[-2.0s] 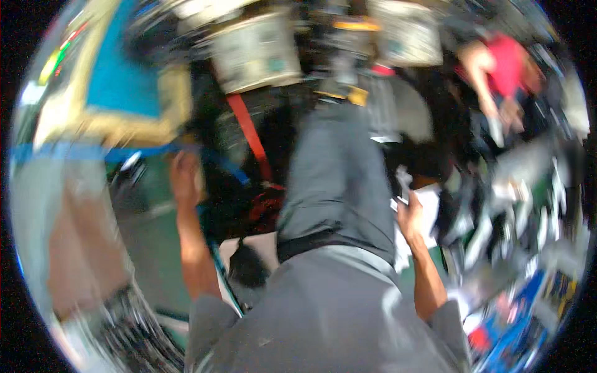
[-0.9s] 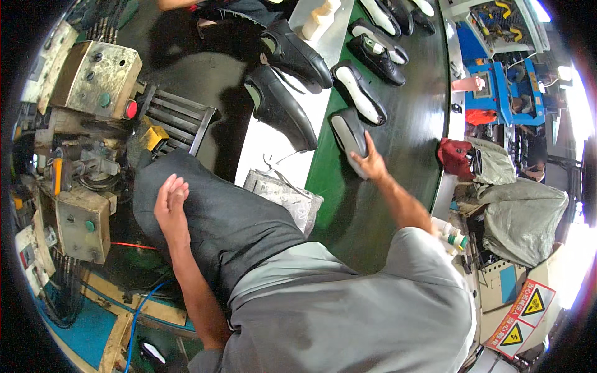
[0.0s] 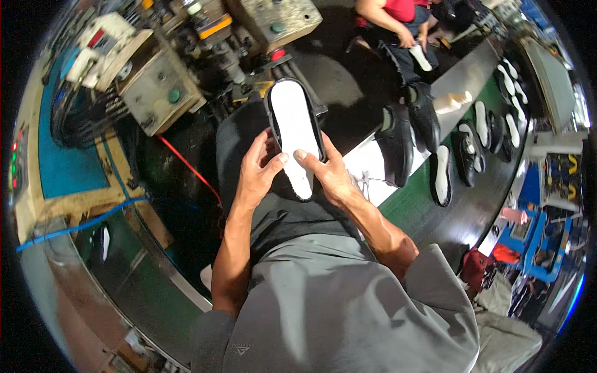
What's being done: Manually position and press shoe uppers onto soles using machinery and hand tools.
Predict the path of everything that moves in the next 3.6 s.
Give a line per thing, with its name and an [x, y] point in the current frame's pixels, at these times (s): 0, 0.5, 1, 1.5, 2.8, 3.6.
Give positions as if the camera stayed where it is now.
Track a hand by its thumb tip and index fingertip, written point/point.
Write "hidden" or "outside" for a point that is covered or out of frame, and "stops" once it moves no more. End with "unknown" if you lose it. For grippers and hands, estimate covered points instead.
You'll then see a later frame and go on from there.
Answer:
black shoe with white insole: [294, 138] [281, 158] [279, 166] [275, 164] [297, 167] [293, 152]
left hand: [287, 153]/[277, 128] [256, 149]/[244, 123] [260, 132]/[258, 113] [261, 135]/[261, 114] [283, 134]/[275, 117] [284, 170]/[283, 154]
right hand: [298, 153]/[305, 130] [289, 173]/[296, 148] [261, 150]/[267, 120] [292, 138]/[288, 112] [284, 132]/[286, 114] [308, 201]/[292, 165]

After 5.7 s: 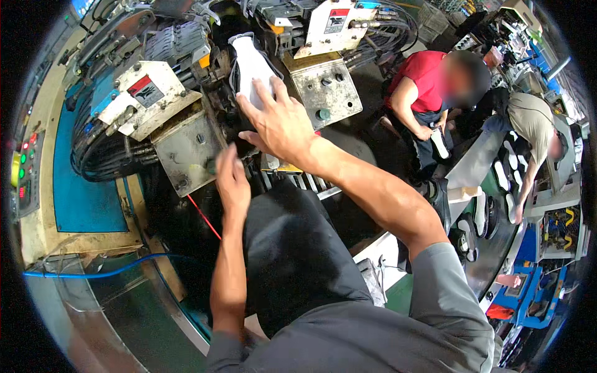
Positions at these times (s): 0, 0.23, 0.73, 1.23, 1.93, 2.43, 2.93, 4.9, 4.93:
black shoe with white insole: [254, 79] [249, 80] [243, 59] [231, 28] stops
black shoe with white insole: [438, 269] [438, 269] [438, 269] [438, 269] [438, 269] [432, 275] [433, 281] [342, 271] [343, 270]
left hand: [238, 166]/[235, 151] [230, 105]/[231, 81] [255, 169]/[256, 154] [288, 171]/[287, 163] [308, 207]/[310, 196] [302, 208]/[310, 202] [350, 224]/[352, 206] [317, 233]/[316, 211] [315, 232]/[315, 207]
right hand: [245, 136]/[240, 96] [247, 130]/[237, 98] [232, 105]/[228, 71] [216, 63]/[216, 37] [303, 210]/[300, 191] [420, 300]/[438, 293] [423, 280]/[427, 278] [334, 237]/[328, 220] [338, 235]/[328, 220]

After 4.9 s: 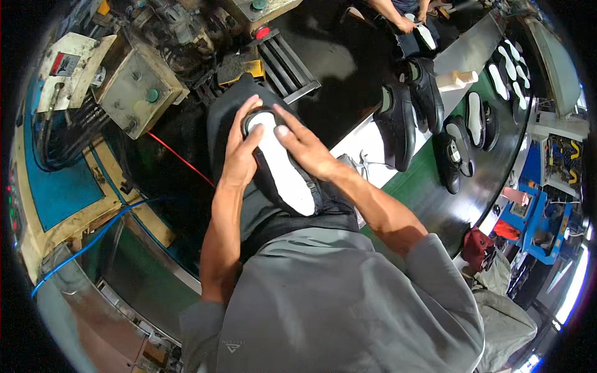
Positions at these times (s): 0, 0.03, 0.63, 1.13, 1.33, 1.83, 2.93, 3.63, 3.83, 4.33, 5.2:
black shoe with white insole: outside outside outside outside outside outside [130, 160] [154, 144] [156, 127] [172, 89] [171, 236]
black shoe with white insole: [282, 163] [284, 163] [281, 150] [274, 153] [277, 153] [291, 120] outside outside outside hidden outside
left hand: [256, 123]/[257, 100] [252, 122]/[254, 96] [265, 120]/[257, 109] [247, 112]/[253, 106] [246, 113]/[252, 107] [175, 60]/[168, 56] [132, 187]/[141, 149] [165, 176]/[172, 141] [172, 167]/[172, 138] [183, 134]/[188, 112] [178, 240]/[181, 232]
right hand: [281, 126]/[278, 110] [287, 123]/[279, 110] [285, 190]/[281, 146] [305, 200]/[280, 183] [303, 201]/[279, 184] [307, 184]/[293, 154] [156, 40]/[137, 16] [156, 31]/[137, 6] [133, 12]/outside outside [267, 123]/[262, 103]

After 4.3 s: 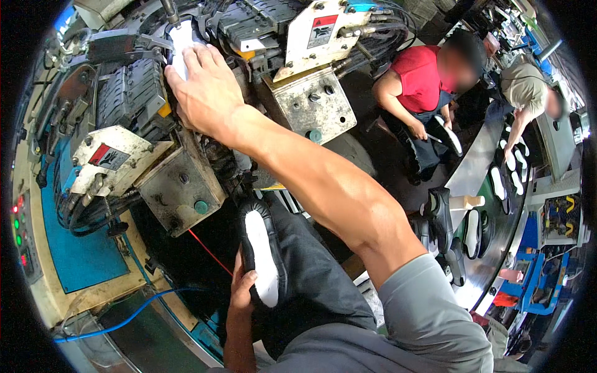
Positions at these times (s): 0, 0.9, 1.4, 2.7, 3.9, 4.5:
black shoe with white insole: [261, 254] [214, 334] [131, 330] hidden hidden hidden
black shoe with white insole: [186, 54] [249, 157] stops
black shoe with white insole: [446, 278] [446, 278] [446, 278] [430, 286] [331, 293] [330, 294]
left hand: [255, 276]/[246, 242] [212, 332]/[210, 322] [174, 290]/[168, 280] [307, 254]/[308, 244] [325, 305]/[319, 282] [323, 304]/[320, 284]
right hand: [181, 89]/[175, 66] [312, 256]/[309, 237] [315, 272]/[316, 255] [413, 296]/[429, 296] [348, 280]/[346, 275] [343, 292]/[340, 277]

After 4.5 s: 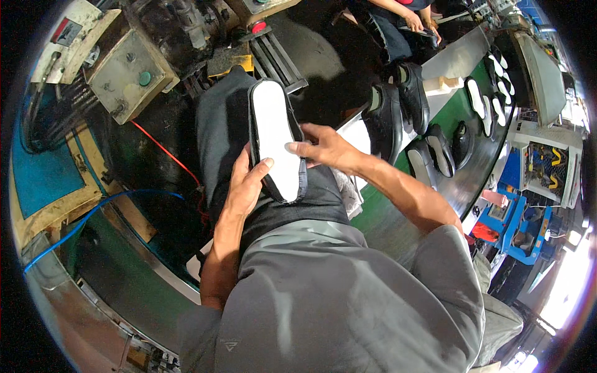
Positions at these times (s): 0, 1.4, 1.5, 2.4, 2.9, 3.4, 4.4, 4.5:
black shoe with white insole: [276, 140] [286, 141] [294, 139] [300, 136] [302, 145] [299, 144] [287, 126] [283, 124]
left hand: [270, 161]/[268, 138] [256, 103]/[256, 85] [261, 103]/[260, 84] [238, 125]/[237, 95] [256, 110]/[253, 94] [262, 110]/[262, 94] [273, 165]/[267, 132] [254, 132]/[238, 112]
right hand: [296, 145]/[294, 134] [287, 157]/[292, 121] [269, 136]/[284, 93] [287, 129]/[275, 88] [266, 121]/[263, 87] [275, 116]/[270, 87] [298, 188]/[275, 158] [297, 188]/[275, 160]

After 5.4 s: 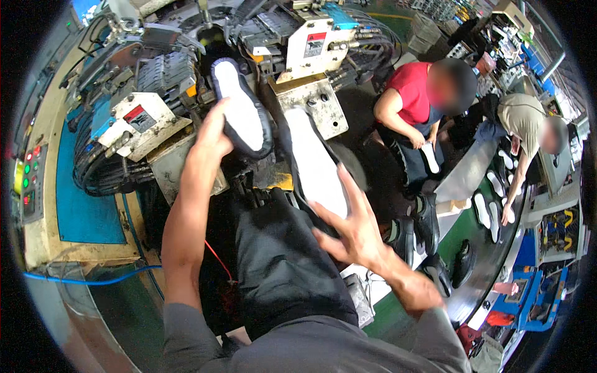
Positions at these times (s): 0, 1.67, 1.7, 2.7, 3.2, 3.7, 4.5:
black shoe with white insole: [241, 107] [259, 238] [259, 238] [224, 289] [196, 302] [167, 314] [167, 314]
black shoe with white insole: [315, 170] [215, 55] [214, 55] hidden hidden [256, 80] [256, 80]
black shoe with white insole: [437, 275] [437, 275] [437, 275] [437, 275] [423, 289] [408, 303] [391, 305]
left hand: [229, 96]/[239, 99] [245, 238]/[262, 239] [246, 238]/[262, 238] [222, 287]/[226, 271] [136, 287]/[127, 276] [287, 231]/[291, 224] [374, 301]/[378, 277]
right hand: [320, 235]/[313, 203] [216, 93]/[209, 67] [214, 92]/[208, 65] [255, 279]/[250, 271] [286, 289]/[279, 277] [412, 317]/[427, 305] [393, 315]/[396, 306]

